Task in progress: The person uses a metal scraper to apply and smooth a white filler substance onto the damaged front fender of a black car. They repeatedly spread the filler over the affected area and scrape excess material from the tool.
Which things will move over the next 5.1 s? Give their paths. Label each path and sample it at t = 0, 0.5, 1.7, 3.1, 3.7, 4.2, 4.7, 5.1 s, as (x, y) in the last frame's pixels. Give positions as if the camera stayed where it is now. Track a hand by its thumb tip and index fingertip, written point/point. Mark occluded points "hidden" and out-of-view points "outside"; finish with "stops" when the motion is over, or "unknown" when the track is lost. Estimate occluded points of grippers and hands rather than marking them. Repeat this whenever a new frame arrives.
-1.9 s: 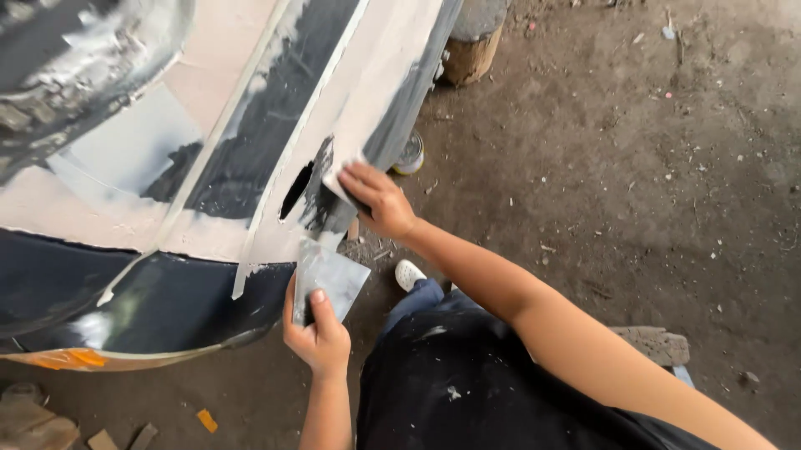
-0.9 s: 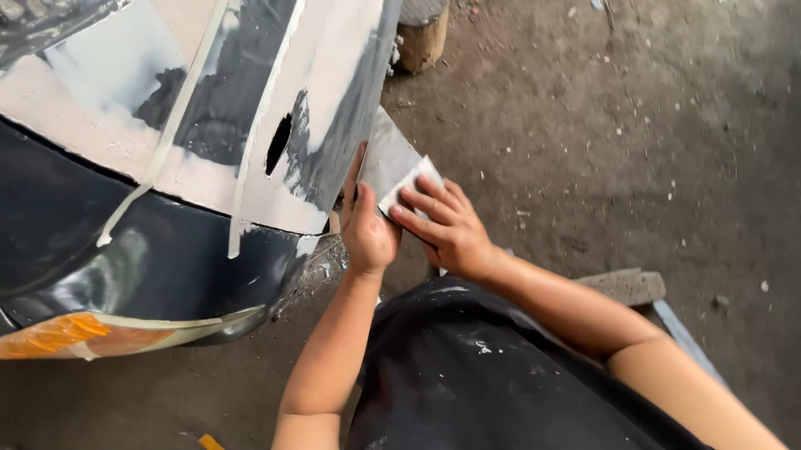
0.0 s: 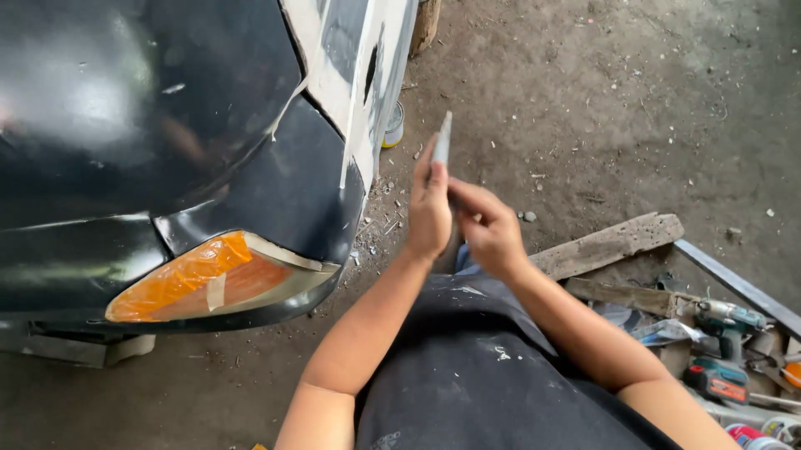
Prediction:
triangular metal scraper: (442, 150) (465, 240) (456, 202) (456, 98) (487, 133) (483, 115) (536, 107) (521, 93)
rectangular metal scraper: (453, 219) (523, 153) (491, 60) (521, 126) (539, 76) (525, 106) (537, 85) (544, 74)
left hand: (431, 164)/(431, 137) (454, 226)/(458, 208) (450, 161)/(470, 171) (443, 97)/(444, 100) (467, 124)/(468, 120) (461, 108)/(461, 102) (536, 112)/(531, 87) (521, 110)/(513, 85)
right hand: (457, 215)/(449, 184) (523, 171)/(535, 129) (511, 91)/(506, 64) (536, 137)/(521, 99) (586, 94)/(565, 51) (560, 122)/(531, 93) (553, 116)/(540, 83) (568, 116)/(545, 88)

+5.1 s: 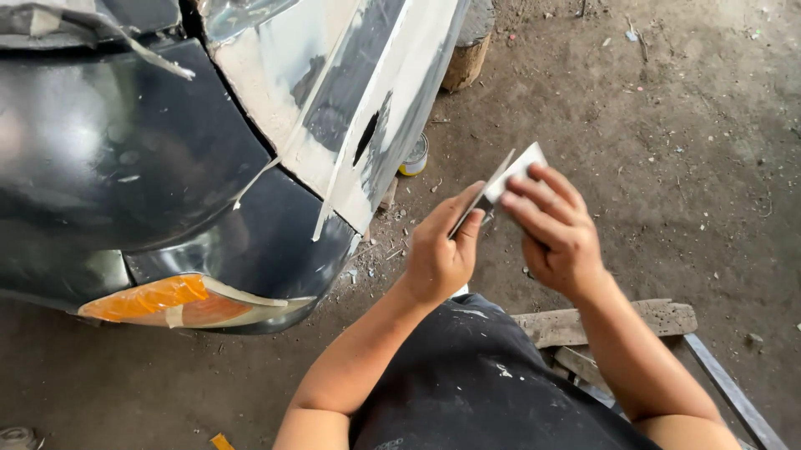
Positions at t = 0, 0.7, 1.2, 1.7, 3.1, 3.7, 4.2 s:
triangular metal scraper: (482, 194) (414, 187) (401, 195) (269, 234) (362, 247) (334, 284) (341, 282)
rectangular metal scraper: (517, 175) (475, 203) (432, 182) (398, 215) (344, 182) (333, 212) (341, 213)
left hand: (477, 211)/(476, 183) (397, 189)/(404, 198) (399, 208)/(396, 185) (278, 259)/(273, 245) (336, 237)/(344, 236) (305, 280)/(312, 270) (313, 277)/(320, 273)
right hand: (535, 222)/(511, 192) (490, 228)/(472, 194) (441, 234)/(425, 202) (413, 234)/(392, 211) (436, 240)/(417, 253) outside outside

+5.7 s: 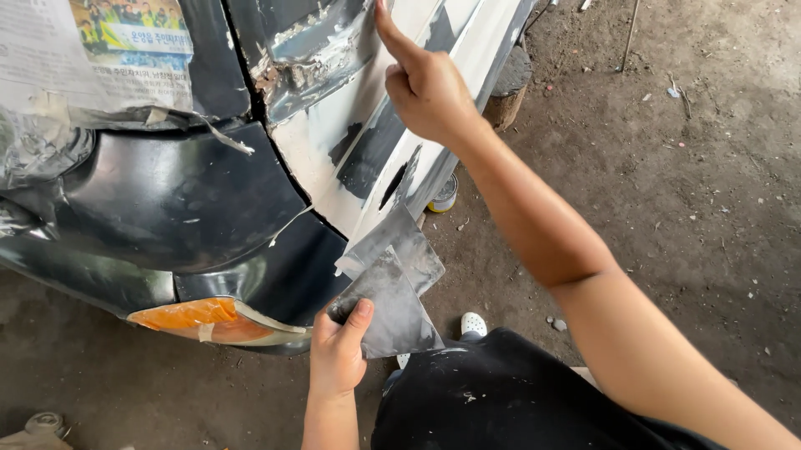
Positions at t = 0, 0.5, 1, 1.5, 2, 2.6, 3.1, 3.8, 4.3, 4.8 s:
triangular metal scraper: (388, 310) (391, 306) (391, 312) (390, 315) (391, 315) (364, 307) (419, 243) (495, 288) (449, 234) (471, 244)
rectangular metal scraper: (394, 247) (399, 245) (398, 250) (396, 253) (400, 255) (357, 231) (414, 170) (505, 213) (499, 241) (512, 227)
left hand: (366, 302)/(367, 306) (368, 299)/(370, 300) (368, 306)/(370, 304) (369, 308)/(372, 306) (370, 310)/(373, 309) (338, 303)/(337, 278) (391, 231)/(393, 210) (473, 267)/(481, 242) (422, 226)/(429, 214) (437, 231)/(449, 222)
right hand: (400, 68)/(378, 3) (395, 88)/(369, 34) (434, 43)/outside outside/(446, 19) (406, 53)/(391, 1) (434, 208)/(392, 147) (465, 303)/(441, 262) (555, 215)/(520, 169) (523, 265)/(512, 208) (544, 258)/(531, 200)

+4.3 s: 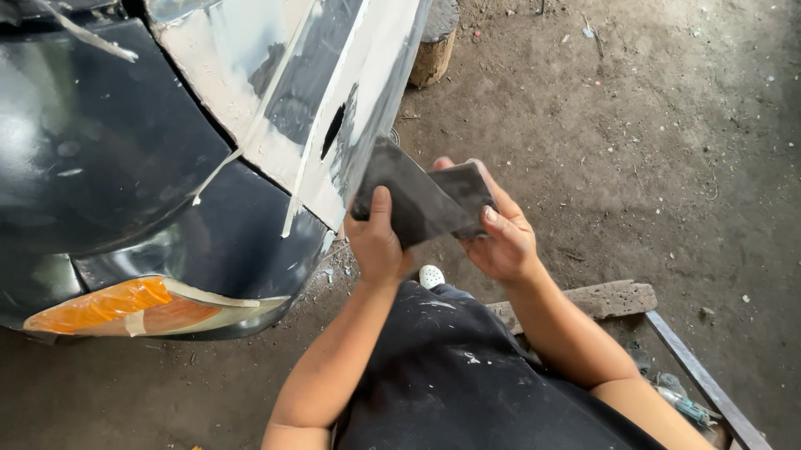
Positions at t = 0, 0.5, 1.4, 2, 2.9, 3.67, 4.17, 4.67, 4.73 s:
triangular metal scraper: (408, 198) (431, 206) (406, 176) (386, 182) (430, 207) (393, 211) (354, 260) (359, 266) (359, 267)
rectangular metal scraper: (461, 195) (473, 175) (439, 191) (387, 258) (439, 120) (370, 140) (328, 197) (340, 198) (340, 198)
left hand: (380, 191)/(385, 179) (395, 196)/(406, 187) (384, 188)/(397, 162) (371, 173)/(417, 173) (406, 193)/(406, 169) (377, 204)/(368, 175) (334, 258)/(326, 233) (342, 264)/(333, 236) (343, 266)/(333, 238)
right hand: (486, 215)/(470, 162) (508, 203)/(489, 147) (436, 230)/(418, 214) (411, 274)/(395, 272) (479, 149)/(478, 111) (474, 176)/(454, 181) (325, 20)/outside unknown

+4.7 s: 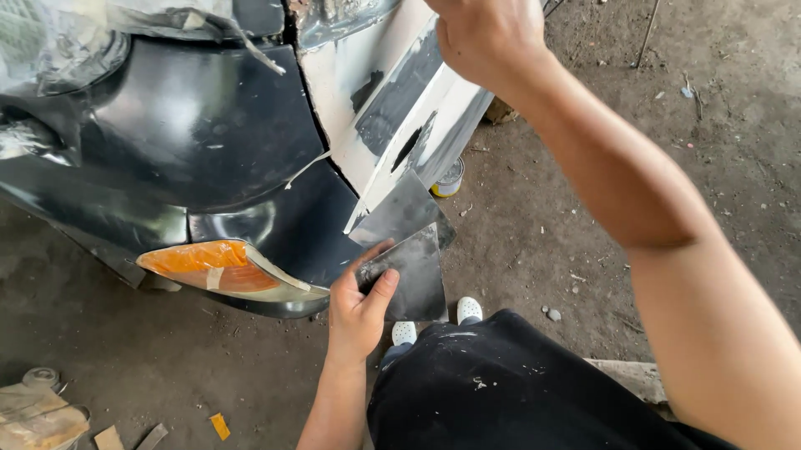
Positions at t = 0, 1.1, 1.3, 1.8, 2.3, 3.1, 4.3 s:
triangular metal scraper: (409, 276) (408, 288) (404, 290) (445, 338) (454, 287) (413, 360) outside
rectangular metal scraper: (403, 211) (404, 226) (403, 228) (456, 250) (439, 352) (388, 409) outside
left hand: (395, 273)/(390, 246) (394, 281)/(392, 254) (389, 283)/(389, 257) (427, 317)/(436, 280) (445, 290)/(465, 258) (403, 349)/(437, 323) outside
right hand: (448, 10)/(433, 1) (472, 2)/(474, 3) (451, 19)/outside (490, 272)/(463, 247) (436, 359)/(446, 336) (377, 416)/(392, 395) outside

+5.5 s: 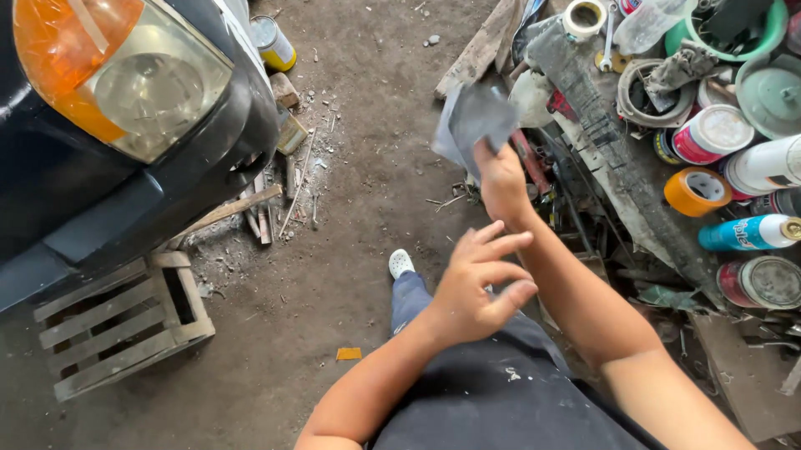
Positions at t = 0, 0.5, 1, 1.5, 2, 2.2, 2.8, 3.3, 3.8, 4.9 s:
triangular metal scraper: (482, 122) (485, 147) (437, 137) (365, 97) (364, 112) (337, 126) (395, 72) (367, 51) (409, 64) (413, 151)
rectangular metal scraper: (451, 138) (435, 162) (417, 125) (347, 134) (350, 95) (338, 66) (359, 80) (384, 19) (390, 74) (371, 90)
left hand: (528, 296)/(524, 279) (415, 225)/(429, 129) (417, 152)/(415, 101) (310, 122)/(366, 89) (329, 100)/(363, 72) (314, 62)/(349, 42) (351, 53)/(354, 38) (338, 2)/outside (357, 50)/(415, 44) (370, 96)/(373, 75)
right hand: (480, 141)/(469, 148) (504, 155)/(467, 146) (432, 142)/(424, 103) (355, 135)/(353, 97) (351, 141)/(350, 119) (327, 131)/(334, 100) (390, 100)/(388, 64) (384, 80)/(386, 30) (412, 82)/(414, 57) (424, 133)/(430, 118)

